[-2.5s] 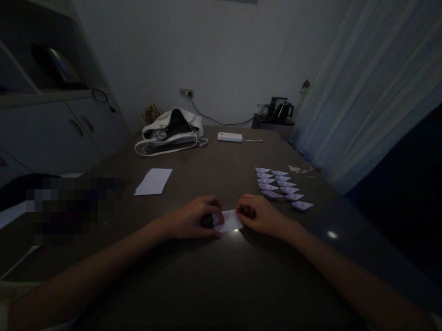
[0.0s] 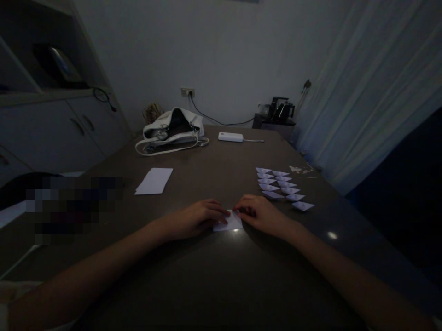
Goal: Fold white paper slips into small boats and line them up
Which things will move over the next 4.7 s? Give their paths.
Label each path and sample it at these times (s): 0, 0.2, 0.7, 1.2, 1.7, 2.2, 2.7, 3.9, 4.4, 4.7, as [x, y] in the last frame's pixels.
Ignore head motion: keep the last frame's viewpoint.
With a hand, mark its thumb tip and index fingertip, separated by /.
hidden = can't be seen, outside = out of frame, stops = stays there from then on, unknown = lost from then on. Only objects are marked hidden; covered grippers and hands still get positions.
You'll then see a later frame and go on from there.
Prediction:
white paper slip: [230, 222] [229, 222] [229, 221] [227, 223] [228, 221] [231, 221] [227, 220] [229, 220] [236, 206] [234, 218]
left hand: [217, 221]/[232, 227] [218, 222]/[230, 219] [219, 224]/[225, 218] [220, 218]/[221, 218] [227, 211]/[223, 212] [225, 206]/[224, 205] [212, 208]/[212, 210] [222, 210]/[220, 211] [219, 211]/[230, 199] [225, 217]/[231, 216]
right hand: [239, 214]/[232, 212] [240, 214]/[232, 212] [240, 214]/[232, 212] [241, 218]/[227, 216] [244, 214]/[240, 219] [245, 217]/[240, 219] [246, 218]/[241, 219] [235, 214]/[235, 214] [240, 198]/[238, 200] [234, 208]/[233, 211]

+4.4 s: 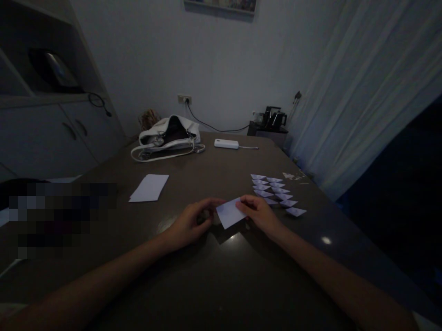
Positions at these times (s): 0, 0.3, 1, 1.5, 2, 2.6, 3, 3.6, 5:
white paper slip: [231, 212] [230, 225] [226, 227] [228, 223] [229, 224] [229, 226] [230, 224] [230, 223] [229, 220]
left hand: [214, 218]/[225, 205] [221, 224]/[226, 222] [225, 222]/[220, 217] [223, 216]/[221, 219] [223, 217]/[219, 223] [224, 217]/[220, 225] [222, 216]/[218, 225] [224, 218]/[218, 228] [225, 222]/[218, 232]
right hand: [235, 204]/[234, 207] [229, 214]/[229, 218] [227, 215]/[228, 228] [227, 215]/[226, 222] [228, 215]/[227, 222] [228, 216]/[230, 224] [229, 214]/[231, 223] stops

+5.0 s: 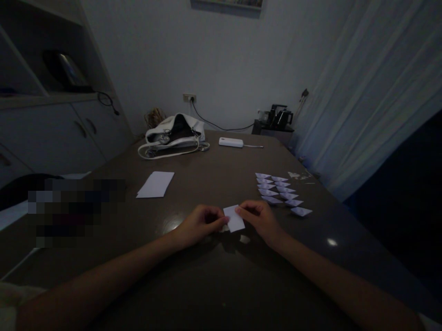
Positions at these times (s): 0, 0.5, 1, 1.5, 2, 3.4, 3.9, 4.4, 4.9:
white paper slip: [234, 218] [233, 218] [233, 218] [234, 217] [234, 215] [228, 220] [229, 227] [231, 228] [231, 223]
left hand: [230, 219]/[223, 229] [231, 221]/[223, 230] [231, 223]/[225, 231] [231, 224]/[225, 232] [231, 227]/[224, 232] [216, 216]/[215, 219] [221, 222]/[221, 226] [224, 223]/[219, 227] [220, 217]/[217, 220]
right hand: [235, 209]/[238, 218] [235, 209]/[237, 218] [234, 208]/[238, 218] [235, 208]/[238, 218] [235, 206]/[239, 217] [241, 204]/[242, 209] [234, 217]/[234, 221] [235, 219]/[237, 223] [236, 215]/[239, 218]

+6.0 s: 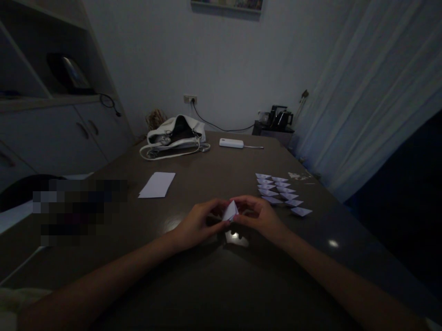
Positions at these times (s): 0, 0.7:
left hand: [230, 225]/[232, 210] [223, 210]/[227, 214]

